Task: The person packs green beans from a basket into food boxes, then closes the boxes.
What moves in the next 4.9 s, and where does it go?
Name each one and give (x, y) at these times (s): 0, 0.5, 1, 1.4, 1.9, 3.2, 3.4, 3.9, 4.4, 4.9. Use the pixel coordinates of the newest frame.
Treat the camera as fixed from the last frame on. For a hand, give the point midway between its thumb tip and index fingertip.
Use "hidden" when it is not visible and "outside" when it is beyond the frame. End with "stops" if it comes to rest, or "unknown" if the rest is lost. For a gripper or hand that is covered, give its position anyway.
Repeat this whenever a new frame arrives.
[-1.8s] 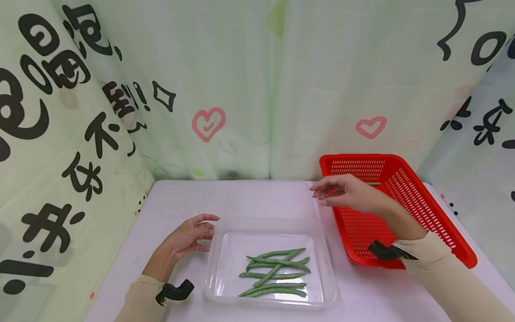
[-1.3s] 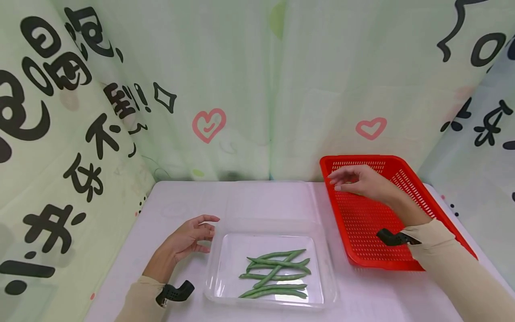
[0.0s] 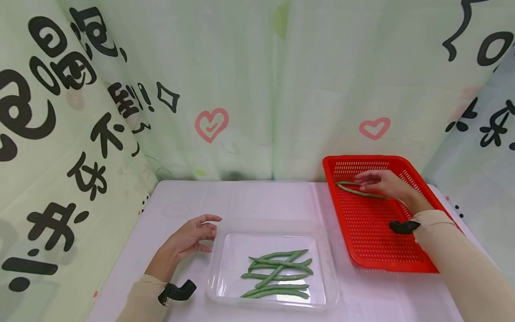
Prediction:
green bean: (361, 193) (361, 193) (362, 195) (362, 197) (365, 195) (357, 191) (352, 192) (342, 198) (329, 205) (317, 213)
right hand: (362, 183) (361, 188) (363, 193) (364, 197) (368, 196) (358, 192) (354, 193) (346, 197) (334, 206) (323, 212)

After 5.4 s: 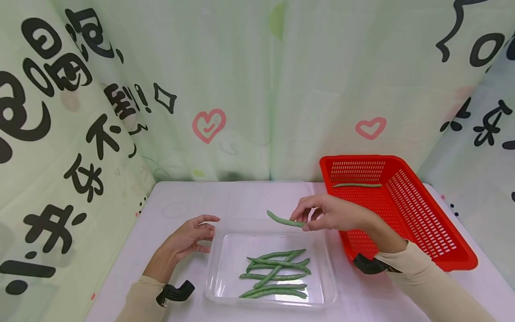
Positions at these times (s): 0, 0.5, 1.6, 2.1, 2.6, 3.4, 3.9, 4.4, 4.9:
green bean: (297, 224) (286, 240) (270, 244) stops
green bean: (357, 184) (357, 184) (357, 184) (357, 184) (357, 184) (357, 184) (357, 184) (356, 189) (358, 195)
right hand: (304, 224) (293, 240) (306, 217) (326, 196) (340, 185) (354, 179) (361, 182) (364, 188) (364, 193)

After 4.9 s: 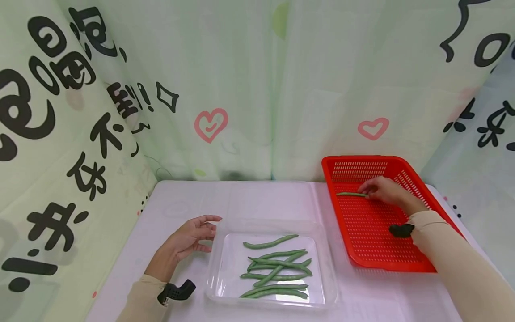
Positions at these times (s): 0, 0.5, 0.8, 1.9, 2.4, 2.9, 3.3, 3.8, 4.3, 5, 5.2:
green bean: (362, 195) (365, 195) (365, 192) (355, 195) (349, 197) (335, 203) (327, 206) (314, 217) (302, 228) (288, 242) (285, 245)
right hand: (366, 194) (369, 195) (368, 193) (359, 195) (353, 198) (343, 203) (335, 207) (324, 218) (313, 229) (299, 241) (296, 244)

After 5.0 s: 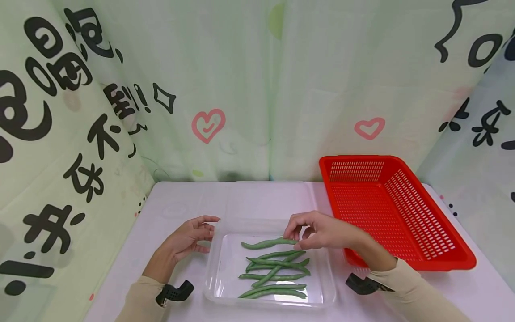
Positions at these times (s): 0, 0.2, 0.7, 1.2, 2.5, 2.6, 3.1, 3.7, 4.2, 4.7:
green bean: (286, 241) (283, 245) (272, 250) (264, 255) stops
left hand: (224, 225) (224, 225) (224, 224) (224, 224) (230, 202) (229, 203) (231, 204) (231, 201) (227, 197) (225, 191)
right hand: (297, 241) (294, 244) (287, 251) (284, 236) (301, 199) (302, 198) (312, 196) (321, 197) (324, 196) (325, 190)

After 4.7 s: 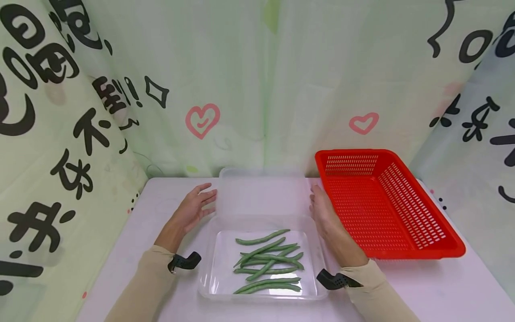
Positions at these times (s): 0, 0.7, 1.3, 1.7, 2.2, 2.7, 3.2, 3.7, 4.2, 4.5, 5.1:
translucent plastic box lid: (263, 191) (262, 174) (261, 170) (261, 181) (259, 200) (266, 207) (268, 217) (264, 232) (264, 246) (264, 253) (264, 254)
left hand: (220, 187) (213, 176) (210, 171) (212, 174) (212, 181) (216, 191) (219, 200) (217, 209) (216, 218) (217, 223) (218, 225)
right hand: (319, 185) (321, 174) (322, 174) (317, 179) (318, 179) (320, 181) (318, 187) (316, 198) (317, 204) (314, 210) (315, 217)

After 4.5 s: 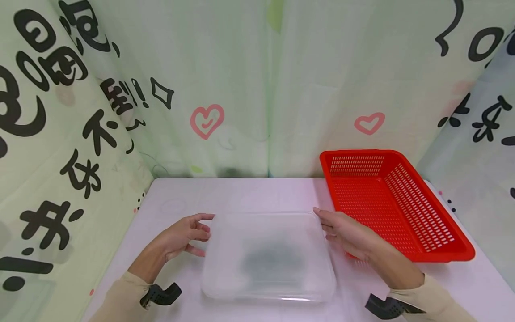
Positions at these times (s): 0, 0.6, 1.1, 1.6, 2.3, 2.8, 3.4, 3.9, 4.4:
left hand: (221, 223) (222, 225) (222, 225) (223, 225) (222, 225) (239, 229) (257, 242) (265, 248) unknown
right hand: (318, 211) (319, 218) (320, 221) (319, 221) (318, 222) (297, 236) (284, 248) (279, 248) (294, 228)

